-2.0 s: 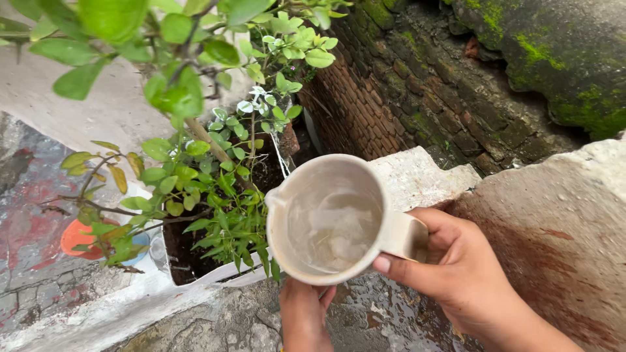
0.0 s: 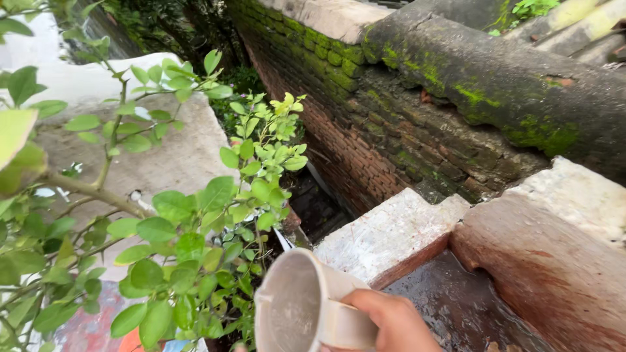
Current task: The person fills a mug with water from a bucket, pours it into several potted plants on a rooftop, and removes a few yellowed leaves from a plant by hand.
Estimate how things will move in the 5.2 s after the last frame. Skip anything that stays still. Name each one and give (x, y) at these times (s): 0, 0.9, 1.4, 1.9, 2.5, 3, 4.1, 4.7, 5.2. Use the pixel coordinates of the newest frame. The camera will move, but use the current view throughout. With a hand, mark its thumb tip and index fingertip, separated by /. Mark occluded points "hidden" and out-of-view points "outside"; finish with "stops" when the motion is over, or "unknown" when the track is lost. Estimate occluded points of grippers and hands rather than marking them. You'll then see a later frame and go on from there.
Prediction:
beige plastic mug: (303, 305) (292, 320) (282, 329) (341, 327) outside outside hidden outside outside
bunch of yellowed leaves: hidden (167, 348) outside outside outside outside outside outside outside
left hand: (216, 330)/(217, 325) outside outside outside outside outside outside outside outside
right hand: (331, 343)/(331, 305) outside/(339, 315) outside/(333, 330) (388, 330)/(387, 322) outside outside outside outside outside

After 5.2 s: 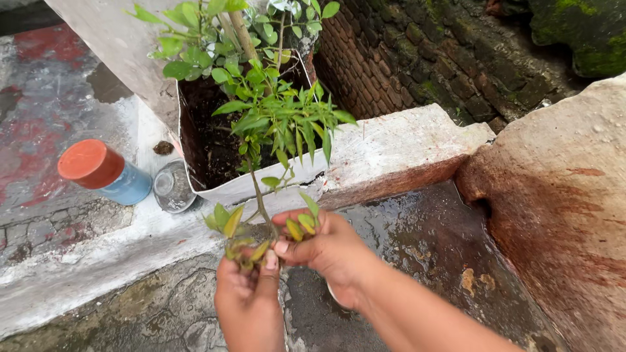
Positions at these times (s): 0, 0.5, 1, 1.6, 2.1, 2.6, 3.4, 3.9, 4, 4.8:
bunch of yellowed leaves: (252, 240) (250, 277) (265, 248) (268, 236) (257, 235) (282, 249) (377, 211) (343, 174) stops
left hand: (270, 257)/(255, 250) (274, 290)/(246, 270) (260, 255)/(251, 242) (265, 228)/(271, 230) (260, 236)/(264, 234) (256, 242)/(262, 248) (365, 223)/(366, 230) (351, 233)/(350, 231) (348, 231)/(345, 232) (352, 272)/(335, 246)
right hand: (280, 245)/(276, 221) (280, 243)/(288, 229) (286, 263)/(284, 254) (282, 243)/(282, 235) (273, 233)/(266, 234) (274, 259)/(279, 247) (398, 215)/(393, 197) (365, 176)/(358, 155) (372, 193)/(360, 179) (364, 270)/(359, 250)

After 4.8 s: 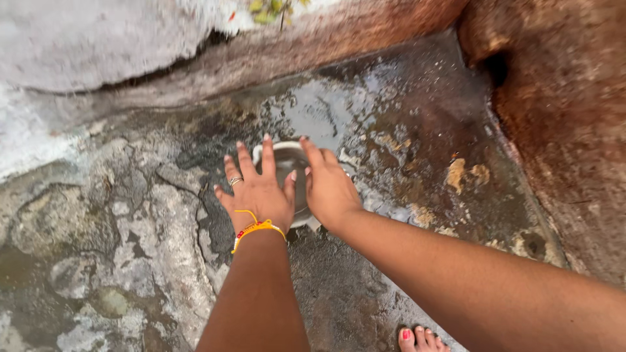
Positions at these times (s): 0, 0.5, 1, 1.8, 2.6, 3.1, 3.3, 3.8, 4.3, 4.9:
beige plastic mug: (291, 183) (274, 178) (271, 176) (534, 251) hidden hidden hidden hidden hidden hidden
left hand: (292, 175)/(264, 138) (290, 189)/(267, 138) (283, 192)/(266, 134) (324, 231)/(314, 245) unknown
right hand: (309, 171)/(303, 142) (308, 185)/(305, 133) (317, 184)/(304, 131) (446, 177)/(391, 94) unknown

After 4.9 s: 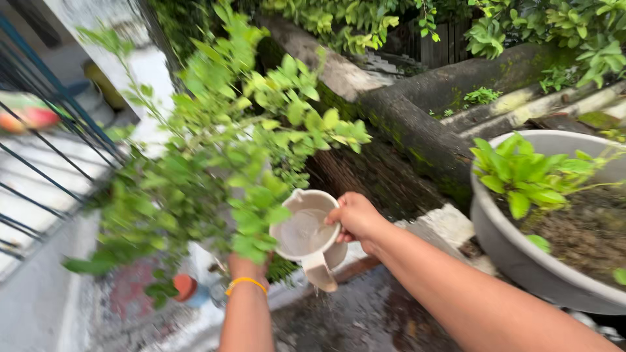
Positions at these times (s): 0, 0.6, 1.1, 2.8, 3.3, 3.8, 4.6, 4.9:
beige plastic mug: (306, 228) (348, 169) (352, 189) hidden (314, 246) (308, 261) (312, 260) (288, 247)
left hand: (264, 238)/(259, 228) (302, 219)/(300, 213) (296, 187)/(308, 193) unknown
right hand: (327, 216)/(335, 212) (373, 151)/(372, 143) (372, 159)/(367, 152) (286, 185)/(277, 181) (280, 226)/(282, 235) (302, 204)/(278, 194) (300, 238)/(303, 246) (313, 177)/(296, 176)

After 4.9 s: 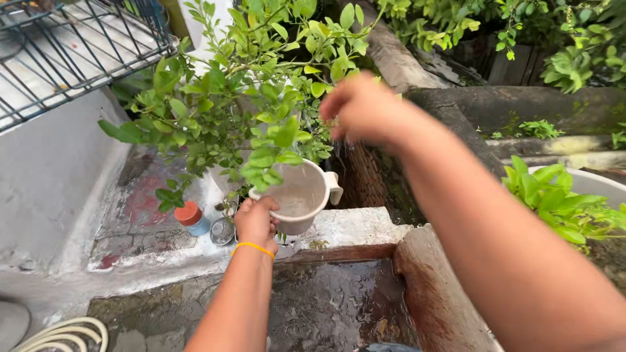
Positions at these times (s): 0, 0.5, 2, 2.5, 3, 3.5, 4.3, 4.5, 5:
beige plastic mug: (293, 194) (293, 204) (289, 292) (301, 282) (305, 290) (312, 266) (309, 279) (311, 284) (317, 285)
left hand: (275, 203)/(268, 204) (276, 218)/(269, 218) (268, 303)/(261, 299) (278, 292)/(270, 292) (283, 299)/(273, 295) (292, 280)/(283, 276) (290, 293)/(281, 286) (292, 288)/(283, 283) (296, 290)/(288, 283)
right hand: (338, 124)/(322, 119) (280, 227)/(283, 220) (295, 245)/(282, 234) (291, 294)/(298, 288) (273, 164)/(272, 167) (311, 278)/(309, 276) (299, 185)/(293, 168) (298, 250)/(294, 254) (299, 246)/(297, 241)

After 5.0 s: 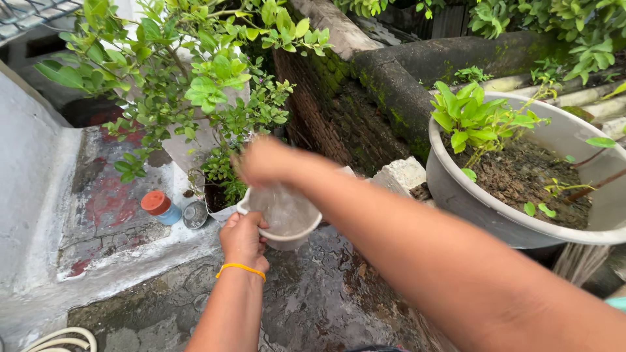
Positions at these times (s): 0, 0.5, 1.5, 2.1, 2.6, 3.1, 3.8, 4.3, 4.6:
beige plastic mug: (282, 212) (281, 199) (485, 140) (605, 111) outside outside (551, 5) (530, 11) (521, 6)
left hand: (264, 219)/(255, 215) (263, 213)/(253, 208) (453, 144)/(444, 137) (569, 97)/(554, 99) (602, 13)/(587, 21) outside (468, 39)/(472, 52) (439, 102)/(437, 105) (455, 106)/(451, 108)
right hand: (261, 185)/(259, 182) (295, 149)/(290, 142) (538, 131)/(526, 142) outside outside outside/(614, 2) (585, 6)/(591, 9) (561, 11)/(566, 12) (559, 7)/(562, 8)

